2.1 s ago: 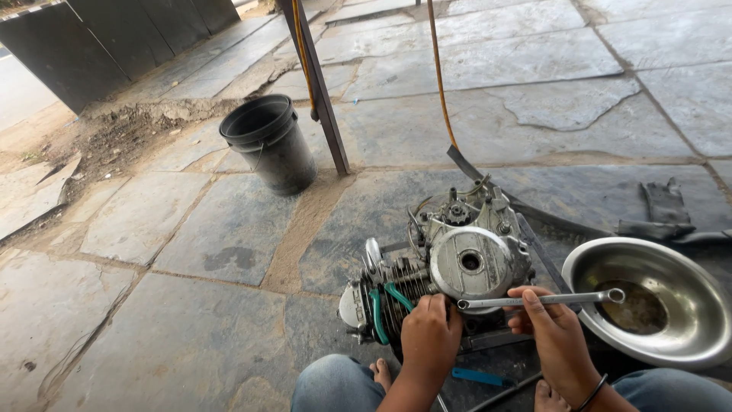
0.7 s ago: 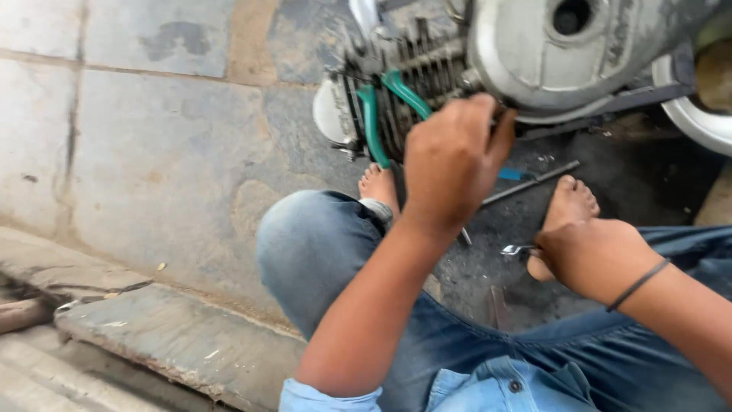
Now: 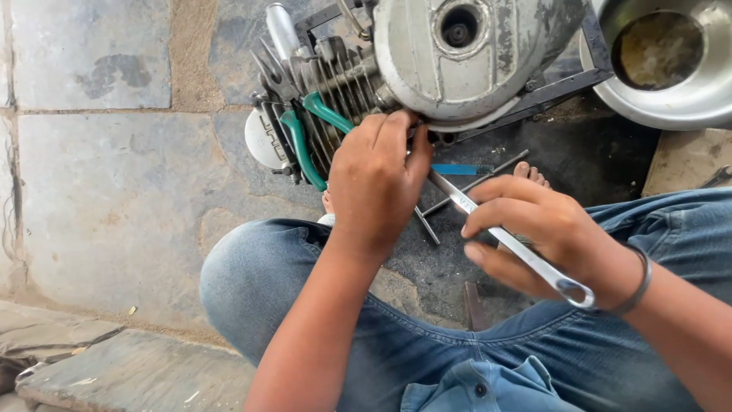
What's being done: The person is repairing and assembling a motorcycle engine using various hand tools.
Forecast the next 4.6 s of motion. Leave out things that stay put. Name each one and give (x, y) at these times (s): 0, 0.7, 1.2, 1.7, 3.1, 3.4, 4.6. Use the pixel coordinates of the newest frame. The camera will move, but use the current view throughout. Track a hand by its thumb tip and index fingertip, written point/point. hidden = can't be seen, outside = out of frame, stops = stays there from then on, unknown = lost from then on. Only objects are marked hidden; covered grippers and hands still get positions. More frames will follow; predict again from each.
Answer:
silver double-ended ring spanner: (503, 236) (555, 198) (573, 191) (566, 192) (555, 198) (548, 194) (505, 225)
left hand: (425, 131)/(411, 121) (419, 132)/(402, 126) (418, 132)/(398, 123) (413, 131)/(395, 130) (420, 136)/(401, 127) (414, 141)/(404, 128) (448, 138)/(476, 172)
right hand: (476, 255)/(472, 231) (630, 220)/(607, 220) (661, 212)/(630, 225) (655, 211)/(622, 223) (553, 209)/(549, 195) (548, 201)/(540, 193) (468, 184)/(478, 216)

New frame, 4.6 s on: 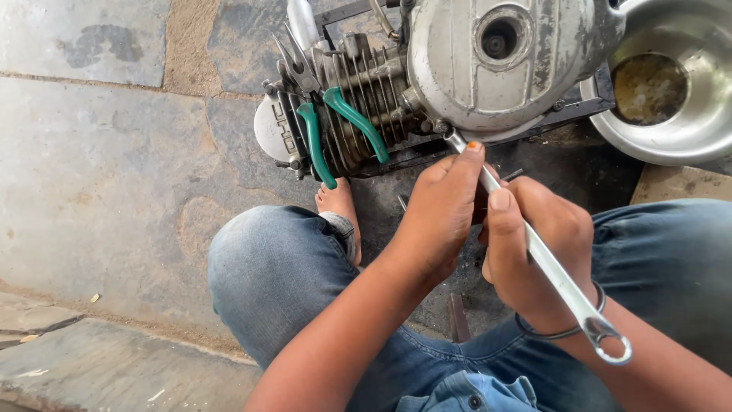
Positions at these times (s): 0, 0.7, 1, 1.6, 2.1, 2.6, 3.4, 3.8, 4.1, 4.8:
silver double-ended ring spanner: (528, 237) (522, 171) (498, 189) (441, 240) (469, 247) (503, 246) (511, 244) (516, 261) (506, 263) (462, 239)
left hand: (474, 145)/(498, 181) (518, 164)/(515, 170) (474, 176)/(472, 185) (452, 176)/(445, 203) (468, 167)/(468, 201) (497, 168)/(503, 186) (522, 197)/(506, 198) (481, 211)/(517, 206) (509, 247)/(511, 223) (462, 227)/(455, 205)
right hand: (502, 192)/(502, 226) (535, 150)/(511, 181) (512, 171)/(479, 218) (449, 240)/(429, 258) (474, 241)/(462, 271) (492, 249)/(503, 272) (503, 259)/(498, 264) (496, 278)/(481, 266) (490, 308)/(473, 275) (477, 299)/(469, 262)

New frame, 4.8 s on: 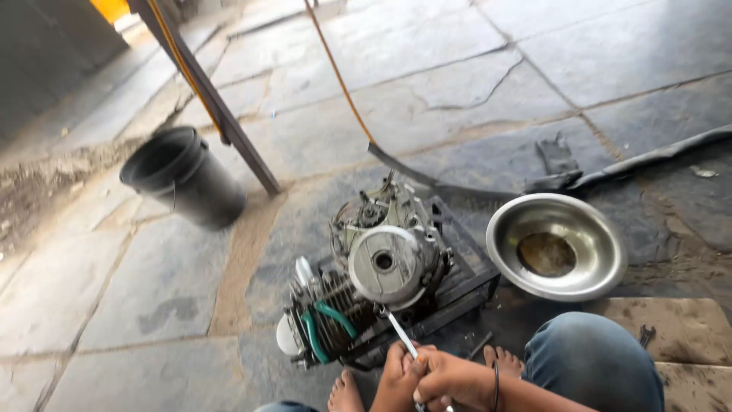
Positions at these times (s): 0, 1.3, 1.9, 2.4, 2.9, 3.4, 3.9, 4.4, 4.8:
silver double-ended ring spanner: (417, 360) (421, 376) (416, 372) (423, 368) (433, 367) (434, 365) (469, 330) (461, 343) (463, 318)
left hand: (423, 356)/(419, 344) (411, 337)/(424, 344) (398, 332)/(398, 332) (395, 332)/(384, 309) (399, 338)/(393, 304) (400, 339)/(395, 307) (413, 347)/(400, 311) (415, 345)/(398, 303) (414, 342)/(396, 306)
right hand: (423, 393)/(416, 370) (421, 394)/(416, 394) (415, 385)/(407, 384) (422, 376)/(416, 378) (441, 364)/(431, 339) (431, 382)/(422, 359) (459, 320)/(439, 322) (448, 336)/(441, 317) (445, 318)/(435, 310)

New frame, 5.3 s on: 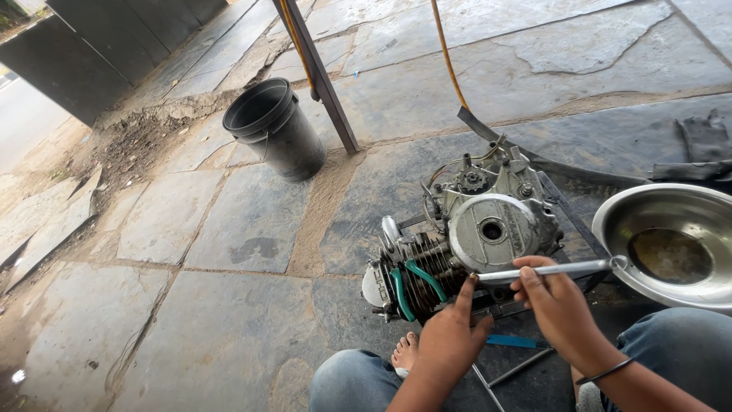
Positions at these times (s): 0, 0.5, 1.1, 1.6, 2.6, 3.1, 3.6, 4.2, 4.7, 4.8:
silver double-ended ring spanner: (547, 270) (545, 269) (471, 275) (486, 342) (490, 329) (513, 321) (462, 320) (511, 318) (519, 298) (521, 297)
left hand: (489, 321)/(469, 276) (492, 324)/(472, 278) (492, 331)/(467, 284) (494, 358)/(476, 325) (485, 323)/(503, 358) (521, 341)/(498, 352) (457, 287)/(456, 293) (452, 307)/(438, 298) (460, 311)/(447, 303) (459, 310)/(447, 304)
right hand: (523, 273)/(511, 271) (520, 270)/(512, 269) (465, 278)/(466, 265) (473, 318)/(480, 310) (498, 312)/(492, 308) (505, 307)/(500, 317) (467, 300)/(453, 302) (483, 307)/(479, 309) (496, 284)/(506, 295) (496, 284)/(508, 297)

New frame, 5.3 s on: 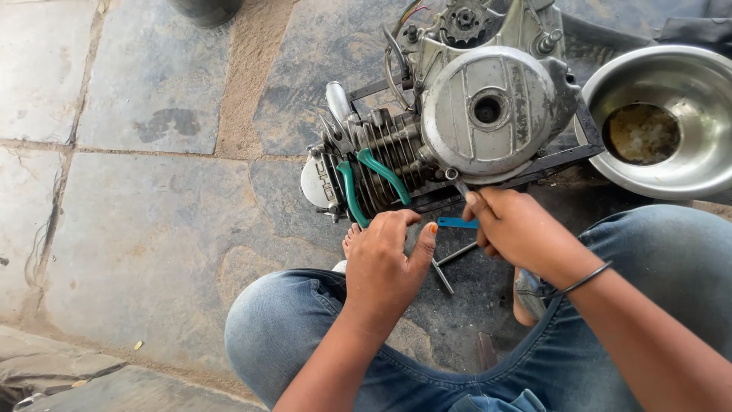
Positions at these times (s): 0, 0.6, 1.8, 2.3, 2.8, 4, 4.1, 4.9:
silver double-ended ring spanner: (492, 223) (389, 269) hidden hidden hidden hidden hidden hidden
metal T-handle socket wrench: (463, 251) (463, 251) (481, 258) (473, 277) (519, 292) (645, 379) (594, 295) (472, 248)
left hand: (434, 228)/(414, 221) (397, 193)/(384, 183) (441, 283)/(438, 280) (452, 302)/(443, 299) (496, 308)/(478, 319) (376, 172)/(357, 167) (380, 176)/(362, 169) (412, 206)/(396, 183)
right hand: (467, 201)/(471, 221) (371, 238)/(360, 228) unknown

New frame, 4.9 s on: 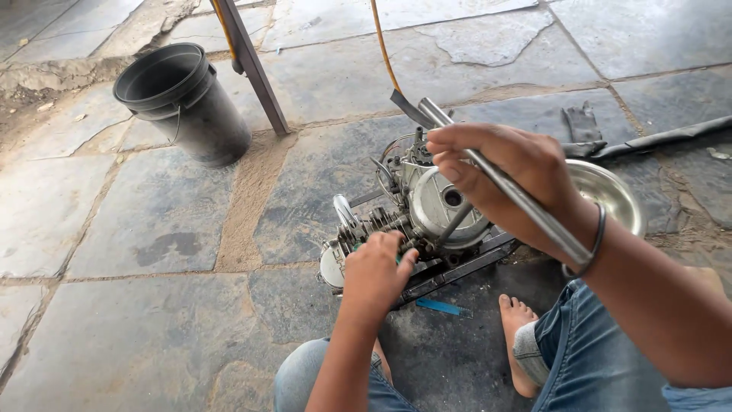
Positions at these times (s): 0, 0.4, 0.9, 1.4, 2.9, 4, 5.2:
metal T-handle socket wrench: (460, 217) (461, 219) (446, 196) (455, 225) (463, 218) (516, 229) hidden
left hand: (410, 247)/(395, 234) (454, 250)/(443, 228) (443, 237)/(445, 227) (452, 228)/(441, 228) (454, 239)/(445, 230) (473, 242)/(471, 230) (445, 239)/(432, 227)
right hand: (442, 172)/(434, 149) (483, 204)/(439, 171) (479, 208)/(518, 145) (526, 157)/(449, 161) (481, 196)/(476, 203) (626, 198)/(562, 210) unknown

